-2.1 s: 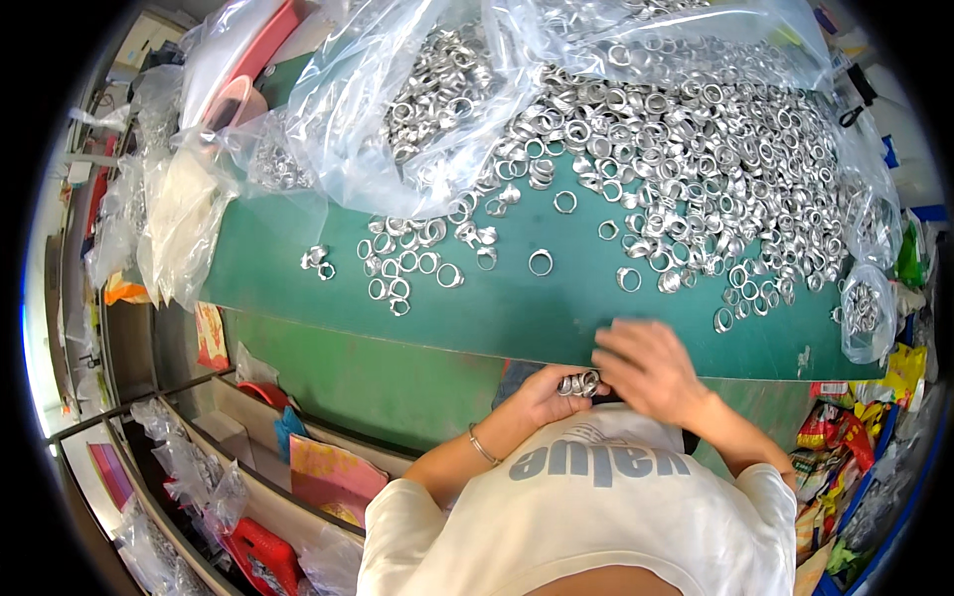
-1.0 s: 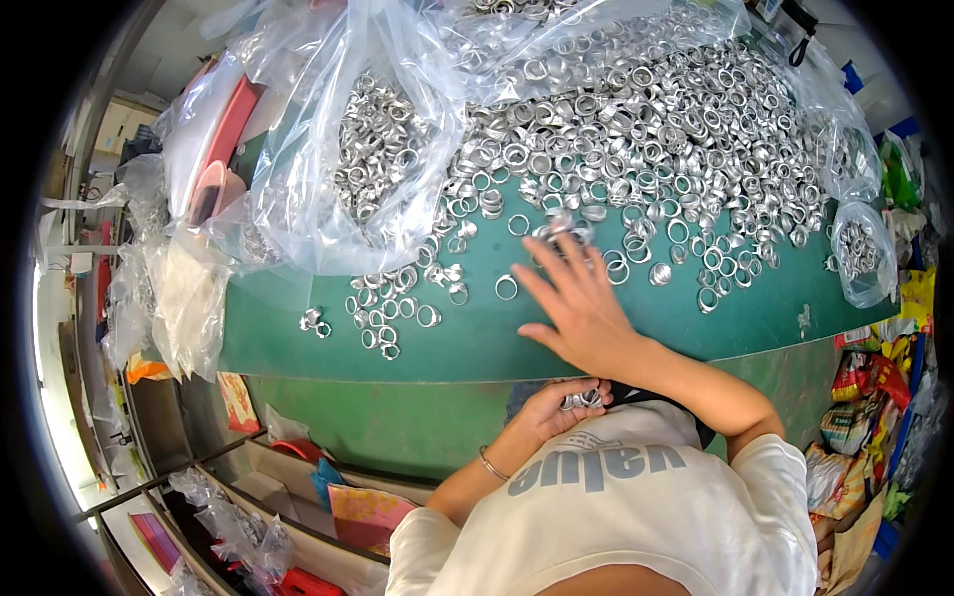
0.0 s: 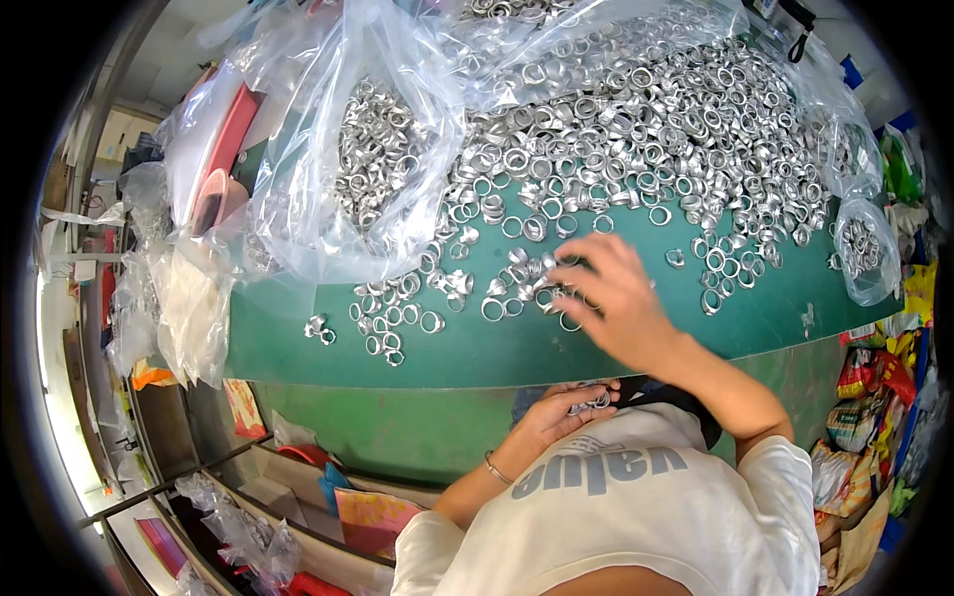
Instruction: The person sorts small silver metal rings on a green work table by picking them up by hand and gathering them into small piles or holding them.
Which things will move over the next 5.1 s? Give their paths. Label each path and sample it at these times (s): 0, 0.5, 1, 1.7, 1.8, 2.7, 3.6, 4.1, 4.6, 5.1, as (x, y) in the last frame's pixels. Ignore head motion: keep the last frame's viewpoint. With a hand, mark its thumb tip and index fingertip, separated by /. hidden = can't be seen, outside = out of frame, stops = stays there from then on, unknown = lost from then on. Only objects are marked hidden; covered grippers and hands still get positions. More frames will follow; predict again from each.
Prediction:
handful of silver rings: (590, 404) (591, 400) (594, 409) (593, 411) (595, 410) (654, 355) (670, 299) (713, 300) (744, 284) hidden
silver metal ring: hidden hidden hidden hidden hidden (747, 260) (726, 272) hidden hidden hidden
left hand: (599, 387)/(608, 379) (595, 379)/(609, 377) (595, 390)/(616, 387) (601, 391)/(608, 395) (603, 391)/(610, 395) (658, 316)/(675, 320) (645, 254)/(682, 252) (701, 267)/(714, 248) (775, 336)/(768, 242) (719, 296)/(739, 261)
right hand: (562, 301)/(554, 275) (586, 227)/(580, 222) (638, 341)/(632, 325) (681, 284)/(708, 240) (647, 297)/(672, 246) (744, 264)/(756, 247) (740, 284)/(739, 269) (738, 283)/(735, 244) (768, 257)/(758, 241) (889, 267)/(872, 243)

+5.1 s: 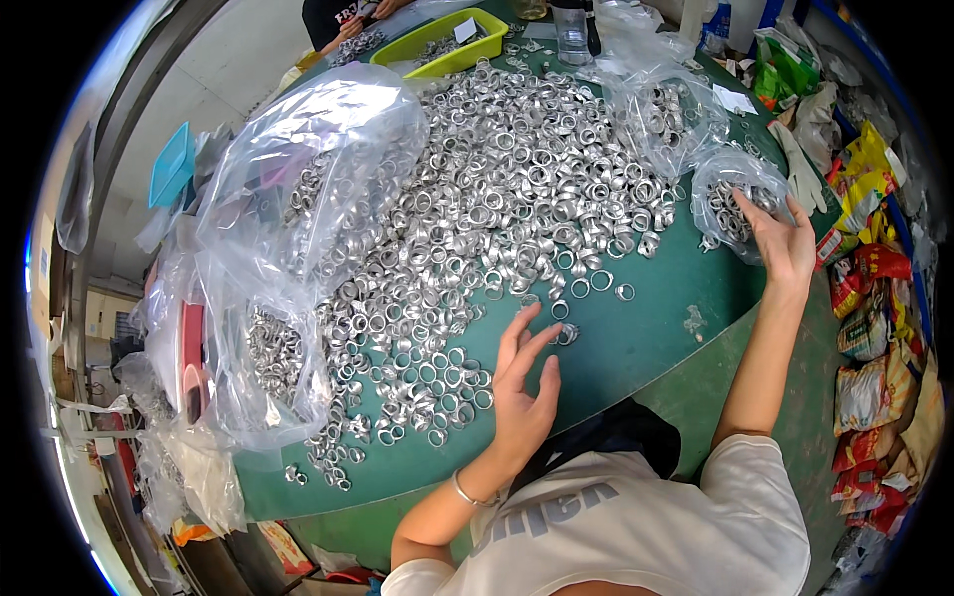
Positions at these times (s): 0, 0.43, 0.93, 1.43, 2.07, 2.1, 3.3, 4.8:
small bunch of silver rings: hidden hidden hidden (665, 259) hidden hidden (620, 300) (560, 343)
left hand: (555, 362)/(559, 324) (580, 321)/(567, 272) (525, 353)/(539, 330) (544, 338)/(549, 297) (540, 366)/(563, 335) (540, 370)/(562, 341) (520, 357)/(503, 327) (535, 413)/(509, 364)
right hand: (785, 194)/(760, 181) (611, 271)/(612, 221) (615, 304)/(616, 277) (663, 259)/(656, 244) (619, 285)/(611, 277) (617, 287)/(609, 279) (613, 269)/(596, 260) (594, 293)/(546, 305)

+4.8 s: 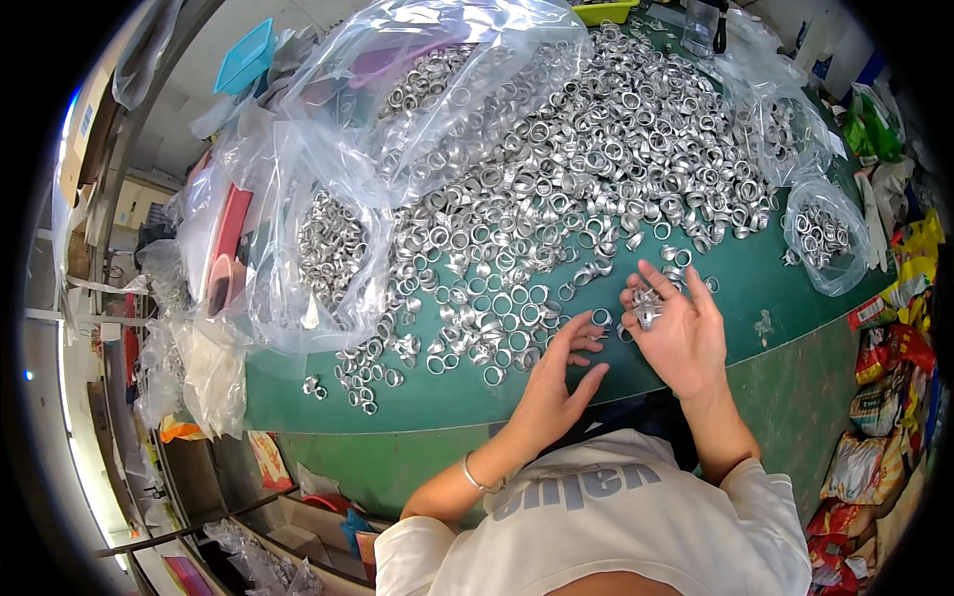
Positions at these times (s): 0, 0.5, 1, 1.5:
small bunch of silver rings: (645, 307) (615, 339) (423, 263) hidden
left hand: (602, 372)/(592, 315) (616, 355)/(614, 307) (420, 273)/(430, 248) (539, 345)/(533, 309)
right hand: (688, 268)/(643, 266) (628, 331)/(603, 293) (619, 361)/(591, 323) (639, 334)/(632, 303)

